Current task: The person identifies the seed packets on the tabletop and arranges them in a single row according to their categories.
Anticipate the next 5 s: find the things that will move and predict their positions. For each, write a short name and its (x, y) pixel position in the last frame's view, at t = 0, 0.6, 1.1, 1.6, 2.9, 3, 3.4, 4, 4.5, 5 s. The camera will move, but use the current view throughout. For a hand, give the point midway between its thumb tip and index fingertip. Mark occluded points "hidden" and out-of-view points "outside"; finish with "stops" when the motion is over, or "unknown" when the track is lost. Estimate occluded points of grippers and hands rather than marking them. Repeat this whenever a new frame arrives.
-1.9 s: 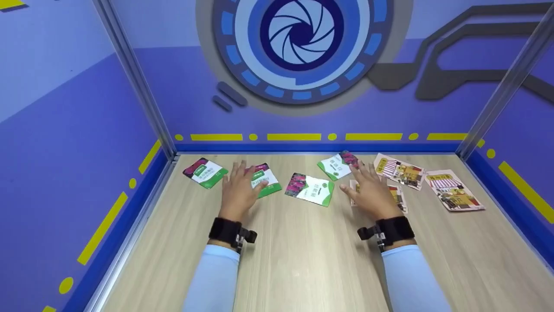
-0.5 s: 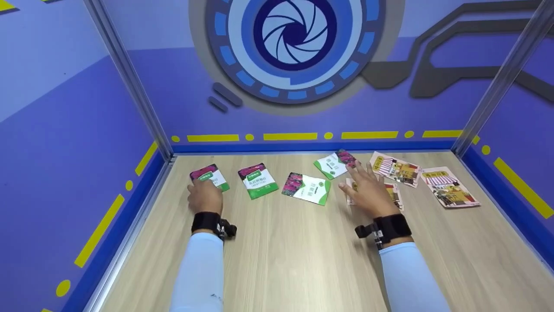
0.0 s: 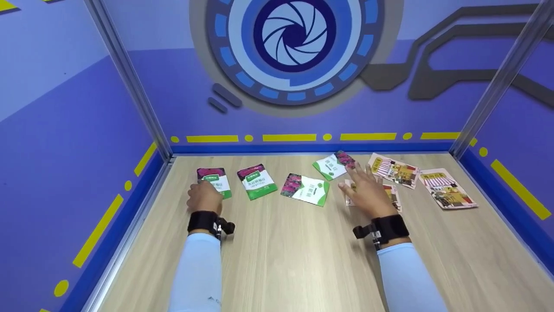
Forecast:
green and white balsam seed packet: (214, 183) (225, 173) (245, 154) (273, 147) (299, 156) (300, 156) (301, 156) (292, 153) (255, 150) (243, 162)
left hand: (215, 195) (219, 182) (243, 168) (268, 164) (288, 171) (288, 171) (288, 171) (279, 168) (245, 163) (234, 173)
right hand: (346, 178) (347, 176) (342, 169) (332, 160) (317, 179) (319, 179) (319, 180) (320, 180) (325, 190) (317, 207)

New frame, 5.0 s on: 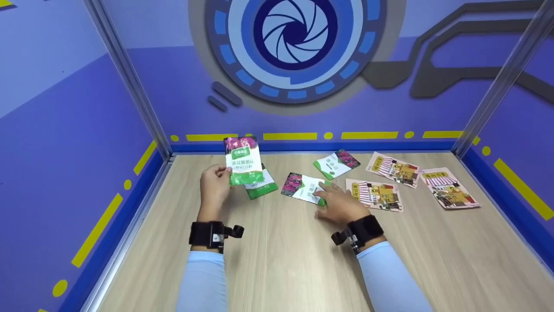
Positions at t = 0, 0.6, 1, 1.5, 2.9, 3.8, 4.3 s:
green and white balsam seed packet: (243, 161) (221, 186) (217, 192) stops
left hand: (234, 172) (213, 192) (206, 203) (229, 198) (251, 190) (273, 202) (265, 202)

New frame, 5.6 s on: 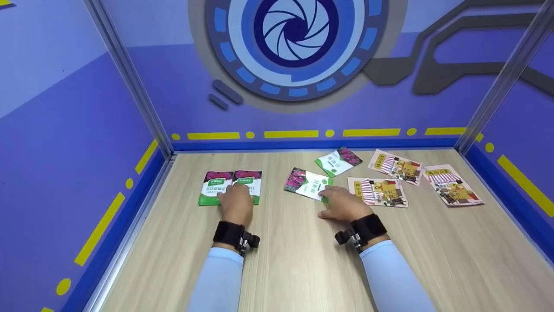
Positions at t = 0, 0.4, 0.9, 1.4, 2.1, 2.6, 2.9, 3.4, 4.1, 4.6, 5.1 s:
white seed packet with purple flowers: (309, 184) (309, 184) (309, 184) (313, 182) (289, 192) (285, 191) (281, 190) (279, 189) (276, 187) stops
white seed packet with purple flowers: (338, 161) (338, 161) (338, 161) (338, 161) (338, 161) (338, 161) (338, 161) (338, 161) (338, 161) (336, 166) (333, 172)
left hand: (254, 199) (254, 199) (256, 197) (279, 198) (287, 210) (287, 211) (284, 208) (281, 208) stops
right hand: (322, 207) (322, 208) (322, 207) (316, 209) (300, 224) (326, 201) (334, 198) (330, 197) (321, 192) (326, 191) (329, 197)

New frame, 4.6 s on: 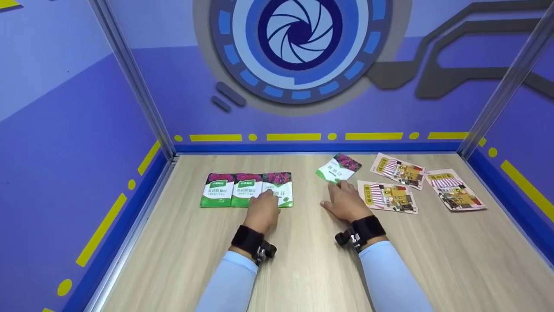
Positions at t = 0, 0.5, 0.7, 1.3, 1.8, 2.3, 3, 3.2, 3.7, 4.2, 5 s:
white seed packet with purple flowers: (338, 169) (335, 175) (332, 178) (320, 185) (309, 188) (306, 189) stops
right hand: (328, 195) (332, 200) (330, 199) (323, 207) (313, 207) (310, 208) stops

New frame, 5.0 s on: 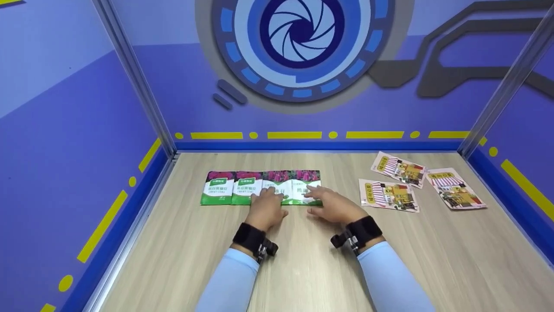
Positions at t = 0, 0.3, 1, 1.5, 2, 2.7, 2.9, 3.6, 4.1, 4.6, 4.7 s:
pink striped-awning seed packet: (389, 195) (389, 195) (387, 193) (361, 192) (353, 186) (341, 185) stops
right hand: (309, 206) (331, 196) (392, 202) (378, 203) (359, 199) (346, 199) (345, 198) (342, 199) (342, 197) (363, 190) (372, 189)

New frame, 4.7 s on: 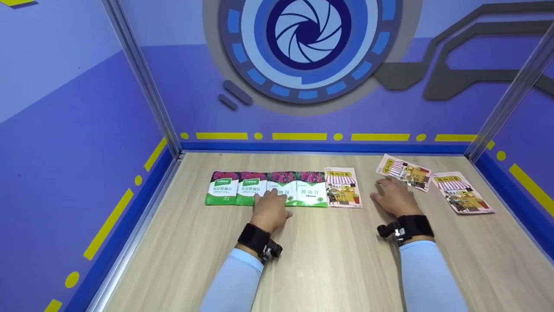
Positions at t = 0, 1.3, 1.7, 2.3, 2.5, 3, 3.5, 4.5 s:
pink striped-awning seed packet: (404, 172) (405, 179) (396, 187) (389, 186) (386, 185) (378, 187) stops
right hand: (377, 191) (409, 198) (406, 200) (394, 198) (391, 198) (383, 199) stops

